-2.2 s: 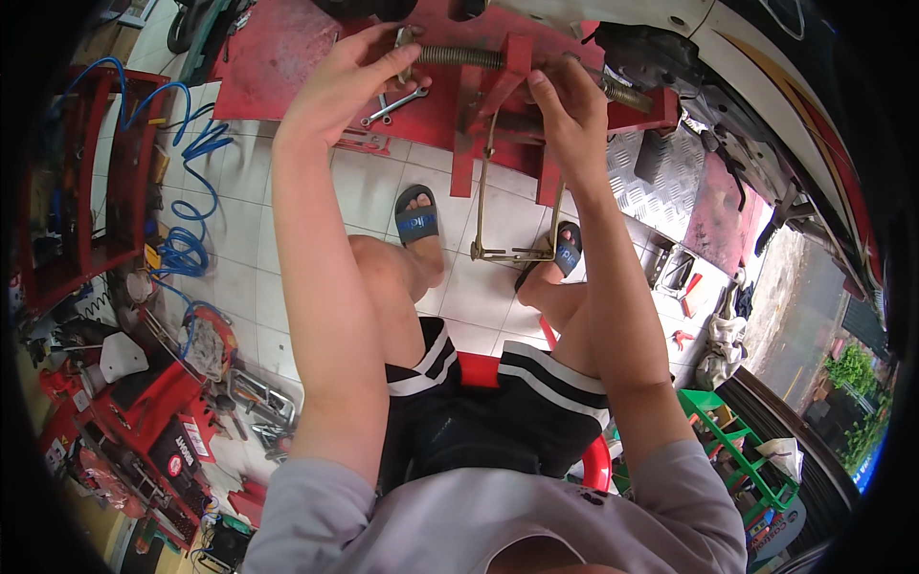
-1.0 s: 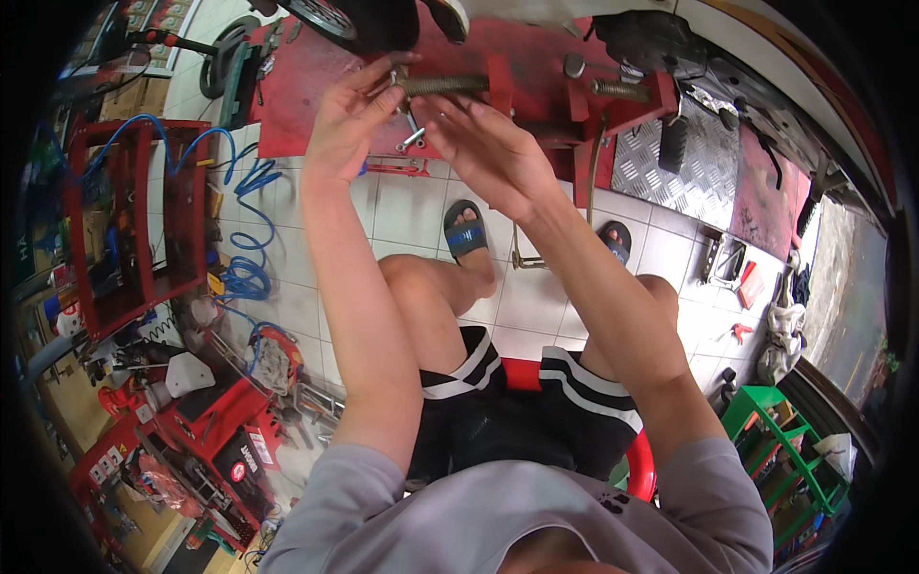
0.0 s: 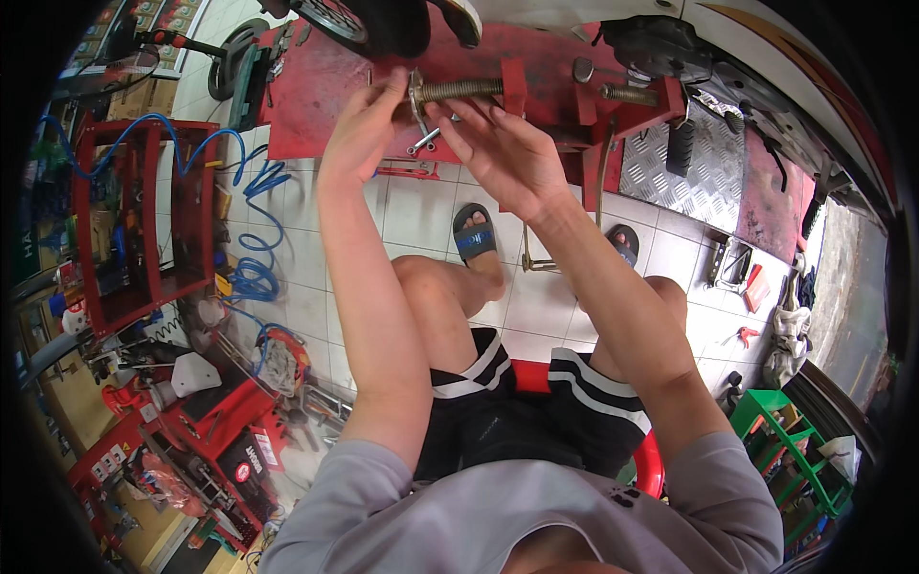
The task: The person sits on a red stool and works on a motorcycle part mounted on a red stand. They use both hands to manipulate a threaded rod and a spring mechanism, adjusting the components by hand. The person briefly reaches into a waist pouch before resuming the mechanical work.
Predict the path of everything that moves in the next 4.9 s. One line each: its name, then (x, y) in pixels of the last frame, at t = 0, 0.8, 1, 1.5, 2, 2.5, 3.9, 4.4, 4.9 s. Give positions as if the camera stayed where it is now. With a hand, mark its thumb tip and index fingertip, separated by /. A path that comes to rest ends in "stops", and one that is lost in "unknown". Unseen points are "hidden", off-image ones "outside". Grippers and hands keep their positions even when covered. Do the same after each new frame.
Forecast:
threaded steel screw with round handwheel: (458, 89) (457, 87) (461, 87) (460, 88) (458, 87) (455, 86) (468, 83) (481, 83) (486, 84)
left hand: (398, 69)/(427, 75) (382, 63)/(413, 75) (404, 69)/(426, 94) (360, 57)/(392, 48) (390, 56)/(419, 73) (398, 64)/(423, 90) (429, 65)/(453, 86) (393, 44)/(437, 47) (378, 40)/(433, 44)
right hand: (499, 108)/(463, 94) (506, 103)/(484, 101) (511, 101)/(478, 95) (516, 100)/(477, 96) (502, 104)/(462, 101) (520, 119)/(505, 130) (544, 88)/(522, 100) (569, 91)/(548, 89) (570, 90)/(551, 83)

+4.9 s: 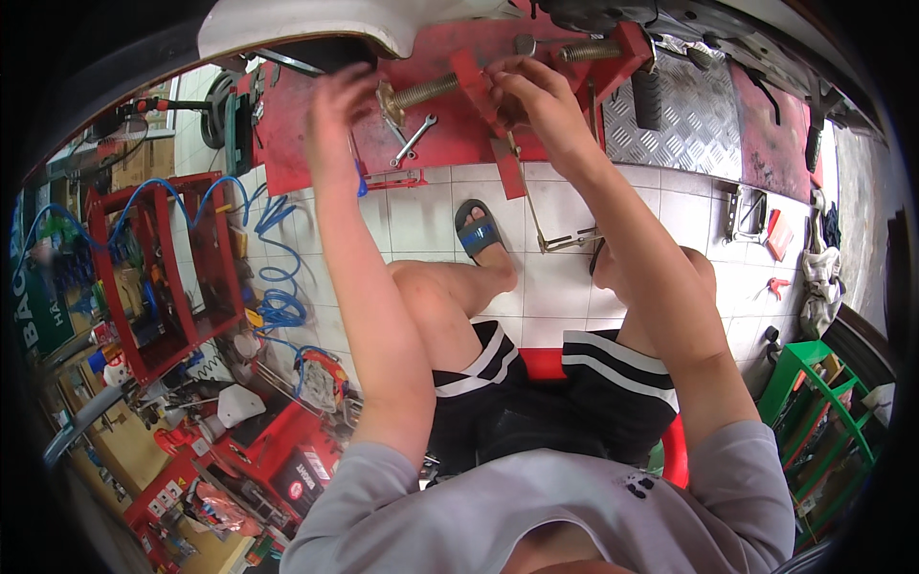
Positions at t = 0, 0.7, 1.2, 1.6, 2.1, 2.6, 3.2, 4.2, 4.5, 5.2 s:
right hand: (506, 72)/(490, 70) (475, 84)/(471, 62) (475, 82)/(473, 61) (473, 86)/(475, 63) (475, 84)/(487, 70) (476, 82)/(485, 66) (474, 82)/(486, 65) (475, 83)/(493, 105) stops

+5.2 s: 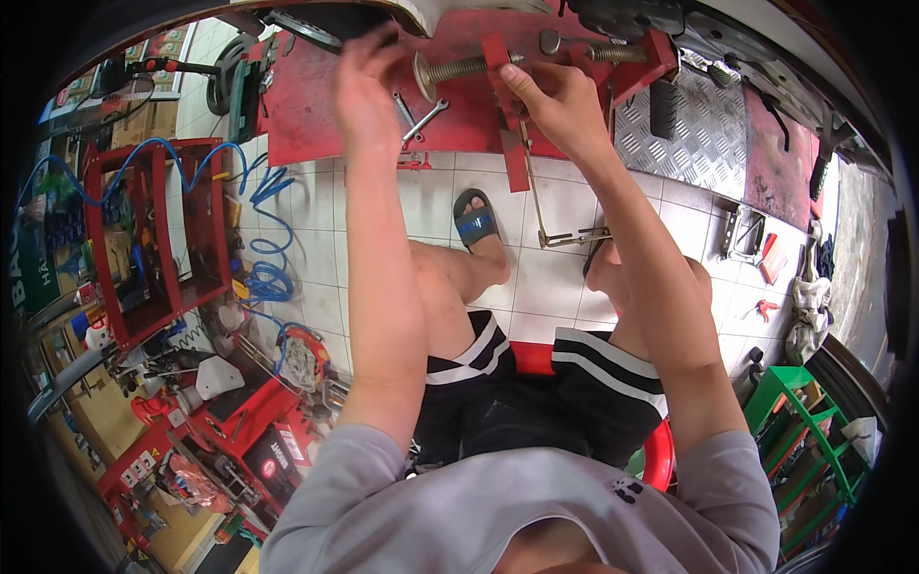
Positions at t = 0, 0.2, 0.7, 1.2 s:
left hand: (332, 50)/(378, 28) (345, 46)/(391, 34) (341, 43)/(390, 27) (357, 44)/(392, 44)

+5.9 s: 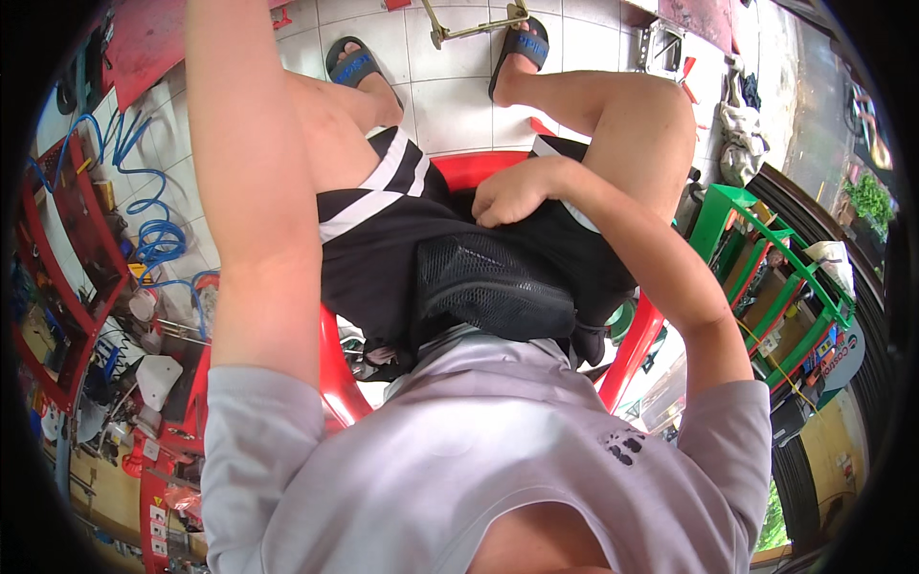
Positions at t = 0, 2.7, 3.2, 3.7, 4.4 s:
right hand: (479, 226)/(491, 228) (531, 208)/(532, 218) (526, 156)/(518, 164) (516, 137)/(489, 131) (496, 113)/(470, 107)

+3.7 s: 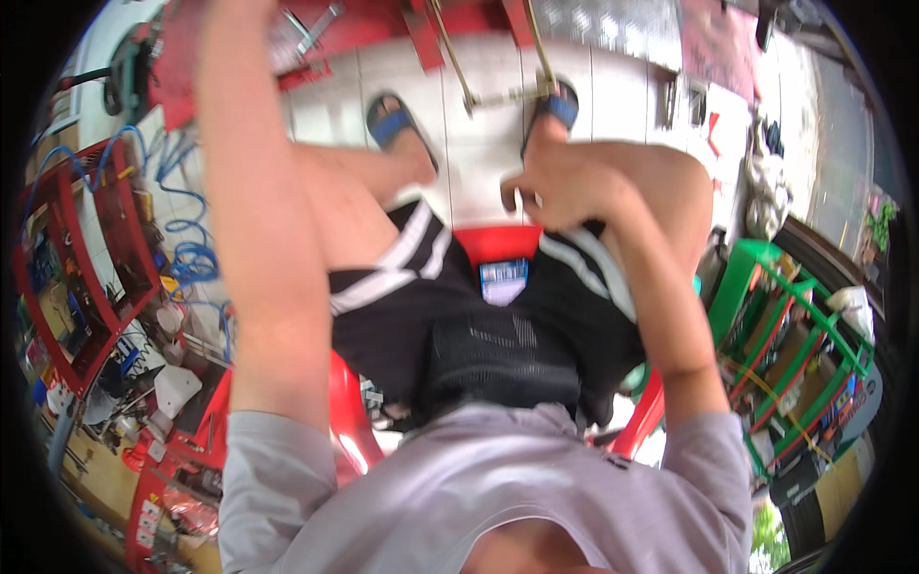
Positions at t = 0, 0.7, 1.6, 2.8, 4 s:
right hand: (542, 208)/(517, 199) (525, 183)/(501, 174) (519, 176)/(498, 163) outside outside

